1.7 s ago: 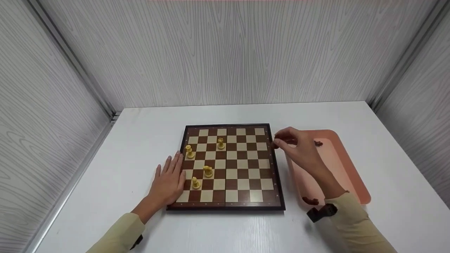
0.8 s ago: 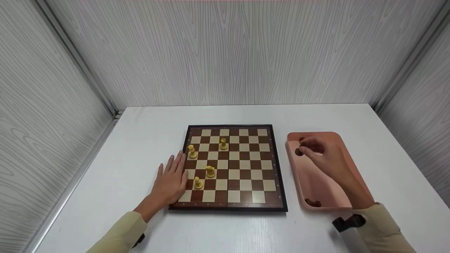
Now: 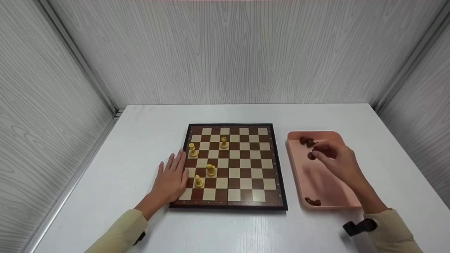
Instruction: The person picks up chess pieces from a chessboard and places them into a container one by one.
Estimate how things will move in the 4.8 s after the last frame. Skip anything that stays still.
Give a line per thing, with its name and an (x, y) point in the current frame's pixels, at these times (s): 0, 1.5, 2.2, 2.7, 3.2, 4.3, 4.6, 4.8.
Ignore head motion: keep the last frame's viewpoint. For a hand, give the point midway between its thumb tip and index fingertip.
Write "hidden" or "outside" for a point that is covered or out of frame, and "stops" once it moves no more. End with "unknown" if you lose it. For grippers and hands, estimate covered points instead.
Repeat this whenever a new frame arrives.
right hand: (310, 147) (278, 140) (249, 136) (235, 134) (227, 135) (220, 137) stops

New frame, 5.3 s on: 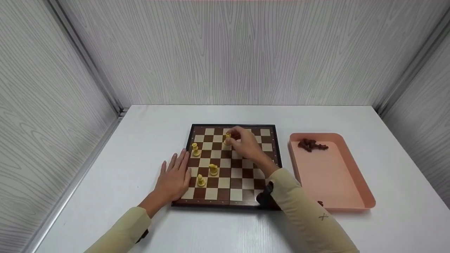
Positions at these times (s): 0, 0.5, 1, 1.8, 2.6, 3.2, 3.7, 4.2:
cream chess rook: (228, 139) (235, 143) (240, 145) (255, 147) (276, 149) (292, 151) (301, 155) (306, 163)
right hand: (224, 133) (230, 137) (237, 139) (251, 141) (272, 145) (289, 146) (298, 150) (306, 155)

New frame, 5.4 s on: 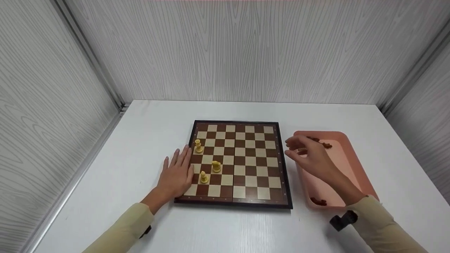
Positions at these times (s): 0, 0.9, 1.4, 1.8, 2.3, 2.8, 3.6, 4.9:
tall cream chess queen: (198, 145) (198, 145) (198, 145) (198, 145) (198, 145) (198, 146) (198, 143) (215, 143)
right hand: (282, 144) (241, 136) (221, 135) (209, 136) (200, 137) (194, 140) (194, 137) (210, 137)

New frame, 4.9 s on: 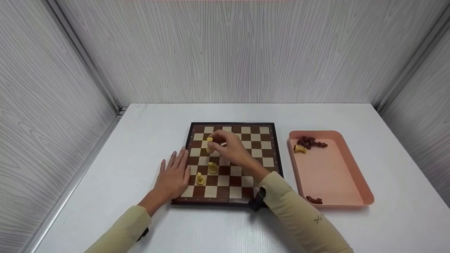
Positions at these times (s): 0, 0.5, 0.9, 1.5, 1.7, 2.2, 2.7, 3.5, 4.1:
tall cream chess queen: (210, 145) (221, 147) (231, 147) (248, 147) (253, 147) (267, 148) (284, 148) (302, 153) (313, 159)
right hand: (205, 138) (216, 141) (226, 141) (244, 141) (248, 141) (263, 142) (280, 141) (298, 147) (311, 153)

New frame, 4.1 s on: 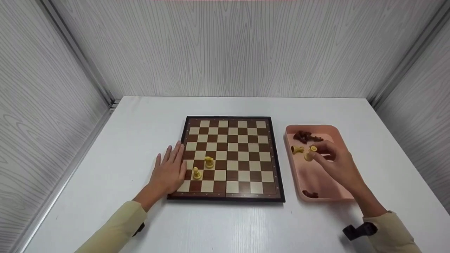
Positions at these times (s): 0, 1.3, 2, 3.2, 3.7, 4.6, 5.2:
tall cream chess queen: (311, 153) (302, 178) stops
right hand: (308, 148) (298, 149) (277, 147) (239, 148) (224, 149) (206, 156) (205, 157)

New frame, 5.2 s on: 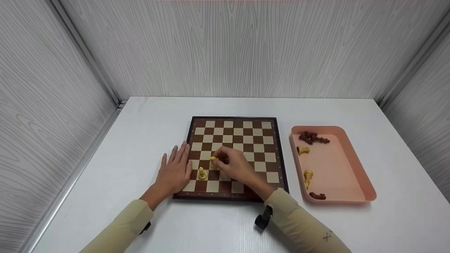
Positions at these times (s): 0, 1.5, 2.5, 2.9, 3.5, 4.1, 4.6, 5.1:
cream chess knight: (214, 162) (242, 157) (282, 156) (294, 158) (311, 155) (320, 163) (335, 194) (335, 194)
right hand: (210, 157) (238, 152) (279, 151) (290, 152) (309, 150) (321, 152) (318, 154) (300, 154)

